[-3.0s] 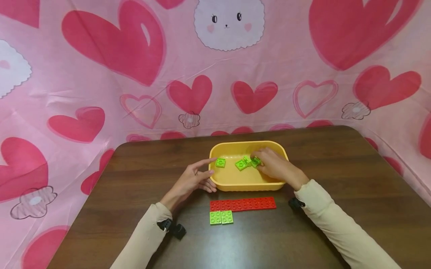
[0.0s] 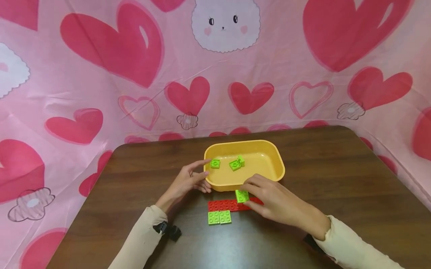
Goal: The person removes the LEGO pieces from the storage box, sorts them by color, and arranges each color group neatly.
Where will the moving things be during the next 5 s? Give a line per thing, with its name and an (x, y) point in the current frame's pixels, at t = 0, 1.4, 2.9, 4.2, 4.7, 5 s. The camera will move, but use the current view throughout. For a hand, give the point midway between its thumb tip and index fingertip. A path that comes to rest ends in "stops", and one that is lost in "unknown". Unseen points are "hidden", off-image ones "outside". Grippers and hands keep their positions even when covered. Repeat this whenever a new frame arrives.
green square LEGO brick: (242, 196) (236, 216) stops
right hand: (243, 201) (238, 222) (239, 196) (241, 164) (245, 161) (244, 160)

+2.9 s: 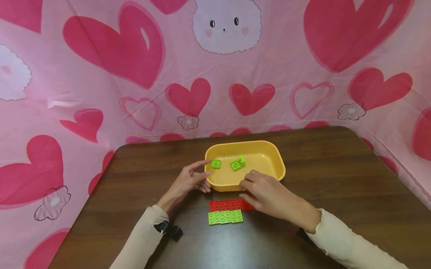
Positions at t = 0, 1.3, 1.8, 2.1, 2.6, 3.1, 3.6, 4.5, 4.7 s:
green square LEGO brick: (242, 160) (242, 162) (247, 160) (246, 159) (246, 160) (247, 159) (254, 168) (250, 165) (247, 165)
left hand: (210, 169) (208, 165) (209, 166) (209, 166) (209, 166) (208, 165) (209, 166) (205, 160) (205, 162)
right hand: (240, 197) (242, 164) (245, 162) (245, 161) (245, 163) (246, 162) (253, 172) (250, 170) (249, 171)

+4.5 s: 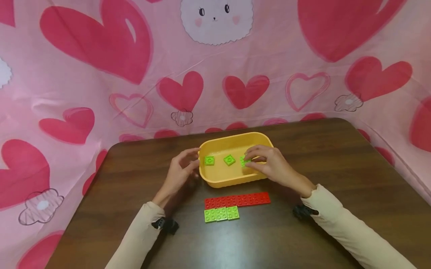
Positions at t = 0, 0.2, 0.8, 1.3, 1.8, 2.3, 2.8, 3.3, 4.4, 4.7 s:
green square LEGO brick: (244, 161) (242, 161) (239, 194) (243, 204) (244, 212) stops
right hand: (245, 166) (243, 167) (243, 200) (245, 210) (246, 218) (248, 219) (248, 219) (248, 215) (237, 160) (233, 160)

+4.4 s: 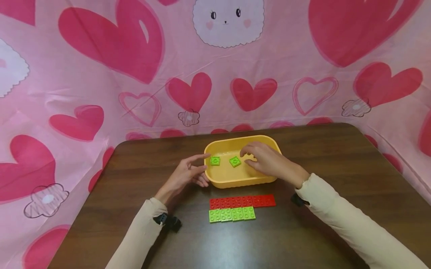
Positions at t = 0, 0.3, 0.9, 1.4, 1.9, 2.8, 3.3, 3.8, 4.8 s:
green square LEGO brick: (235, 161) (235, 161) (238, 164) (238, 161) (239, 158) (245, 156) (255, 173) (264, 206) (260, 212)
right hand: (243, 162) (239, 161) (238, 167) (236, 161) (237, 158) (245, 161) (255, 178) (264, 209) (263, 218)

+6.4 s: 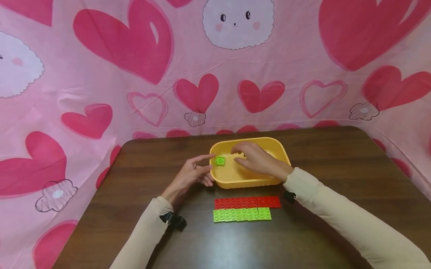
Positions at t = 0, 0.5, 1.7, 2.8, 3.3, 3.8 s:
green square LEGO brick: (220, 161) (220, 161) (226, 161) (252, 155) (270, 169) (280, 198)
right hand: (232, 158) (224, 159) (220, 164) (251, 159) (270, 175) (282, 206)

